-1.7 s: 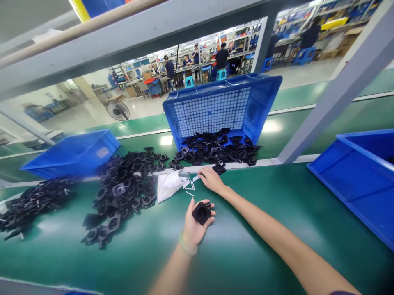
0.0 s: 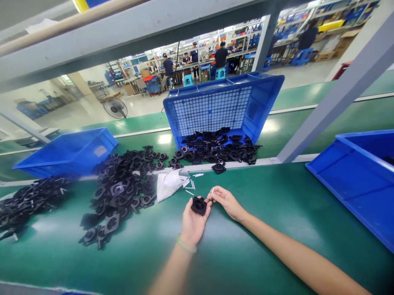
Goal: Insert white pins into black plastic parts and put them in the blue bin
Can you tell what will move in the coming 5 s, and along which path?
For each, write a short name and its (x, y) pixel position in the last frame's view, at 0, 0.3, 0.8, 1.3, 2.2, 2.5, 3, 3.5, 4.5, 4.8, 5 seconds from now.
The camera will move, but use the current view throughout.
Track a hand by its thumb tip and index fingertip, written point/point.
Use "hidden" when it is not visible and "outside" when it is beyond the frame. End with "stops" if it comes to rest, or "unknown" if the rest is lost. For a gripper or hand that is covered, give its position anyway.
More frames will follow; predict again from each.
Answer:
black square plastic part: (199, 206) (201, 206) (203, 208) (204, 208) (196, 205) (183, 200) (196, 204) (200, 205) (201, 206) (201, 206) (197, 206)
small white pin: (212, 193) (209, 201) (206, 202) (206, 203) (199, 202) hidden hidden hidden hidden hidden hidden
left hand: (193, 198)/(200, 198) (195, 199)/(202, 198) (198, 200)/(203, 198) (198, 201)/(203, 198) (192, 199)/(193, 196) (185, 197)/(181, 191) (200, 206)/(192, 191) (204, 208)/(196, 192) (204, 208)/(197, 195) (200, 209)/(201, 198) (196, 208)/(197, 195)
right hand: (212, 193)/(211, 193) (210, 199)/(210, 199) (208, 204)/(207, 205) (208, 205)/(206, 207) (206, 208)/(202, 209) (207, 208)/(203, 203) (207, 208)/(203, 204) (208, 208)/(203, 204) (209, 209)/(209, 210) (208, 209)/(206, 207) (207, 209)/(205, 207)

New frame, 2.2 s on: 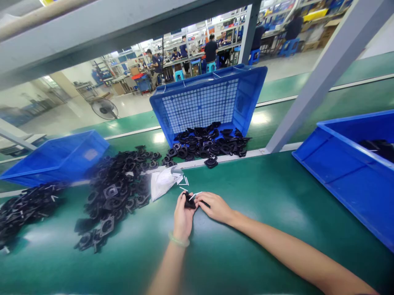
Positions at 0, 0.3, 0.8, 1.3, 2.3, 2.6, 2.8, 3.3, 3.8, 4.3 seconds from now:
black square plastic part: (189, 201) (176, 197) (189, 199) (192, 201) (194, 202) (194, 201) (189, 202) (191, 200) (194, 205) (189, 204)
left hand: (185, 195)/(187, 192) (178, 194)/(174, 189) (194, 201)/(185, 187) (197, 203)/(188, 188) (197, 203)/(190, 190) (194, 204)/(194, 193) (189, 203)/(189, 191) (193, 207)/(196, 192) (199, 205)/(191, 190) (199, 204)/(183, 188)

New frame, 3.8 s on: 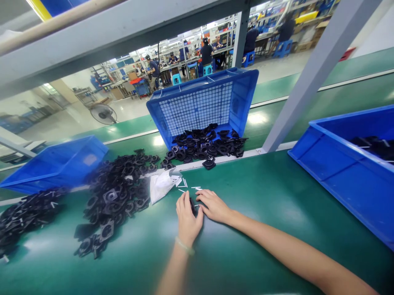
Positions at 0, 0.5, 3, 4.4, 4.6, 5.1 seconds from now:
small white pin: hidden hidden hidden (193, 207) (194, 198) (188, 202)
left hand: (198, 207)/(190, 192) (197, 205)/(182, 190) (202, 208)/(194, 194) (181, 202)/(179, 193) (163, 196)/(157, 190) (140, 195)/(140, 197)

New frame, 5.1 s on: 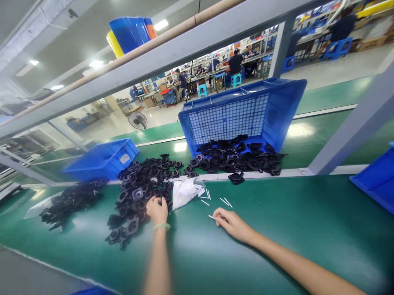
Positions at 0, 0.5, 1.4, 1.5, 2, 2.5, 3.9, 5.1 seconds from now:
black square plastic part: (159, 202) (194, 204) (210, 217) (209, 217) (210, 217) (210, 216) (219, 218) (222, 218)
left hand: (163, 199)/(163, 201) (188, 208)/(188, 211) (208, 218)/(208, 222) (208, 218)/(208, 223) (209, 222)/(211, 222) (209, 220)/(211, 223) (222, 231)/(228, 228) (222, 234)/(207, 208)
right hand: (216, 217)/(215, 221) (216, 218)/(214, 220) (218, 224)/(216, 228) (218, 224)/(216, 228) (217, 224)/(217, 228) (217, 216)/(217, 221) (220, 217)/(216, 210) (220, 221)/(216, 208)

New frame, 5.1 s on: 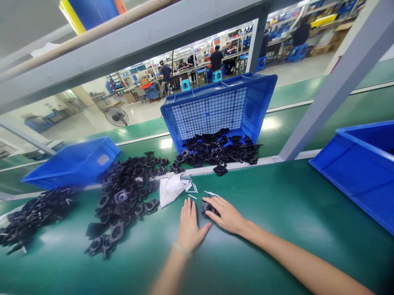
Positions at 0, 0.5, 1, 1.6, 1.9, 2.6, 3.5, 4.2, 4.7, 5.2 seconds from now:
left hand: (209, 223)/(194, 201) (209, 223)/(194, 202) (208, 222)/(196, 202) (204, 220)/(199, 204) (201, 220)/(207, 216) (205, 218)/(209, 214) (198, 213)/(201, 209) (198, 212)/(202, 209) (198, 212)/(201, 208) (204, 218)/(207, 211)

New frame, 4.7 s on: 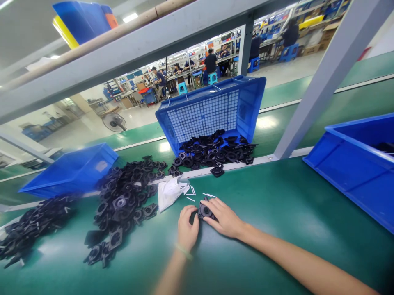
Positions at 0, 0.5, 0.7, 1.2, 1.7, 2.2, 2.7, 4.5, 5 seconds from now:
left hand: (196, 215)/(199, 211) (202, 220)/(205, 213) (202, 222)/(208, 219) (201, 223)/(203, 228) (205, 221)/(205, 229) (205, 221)/(200, 226) (209, 226)/(208, 235) (204, 214)/(203, 212) (176, 209)/(178, 204)
right hand: (206, 217)/(202, 202) (206, 218)/(200, 204) (206, 221)/(199, 207) (206, 222)/(199, 209) (210, 213)/(202, 206) (207, 217)/(201, 207) (210, 219)/(201, 209) (251, 164)/(249, 168) (215, 193)/(214, 196)

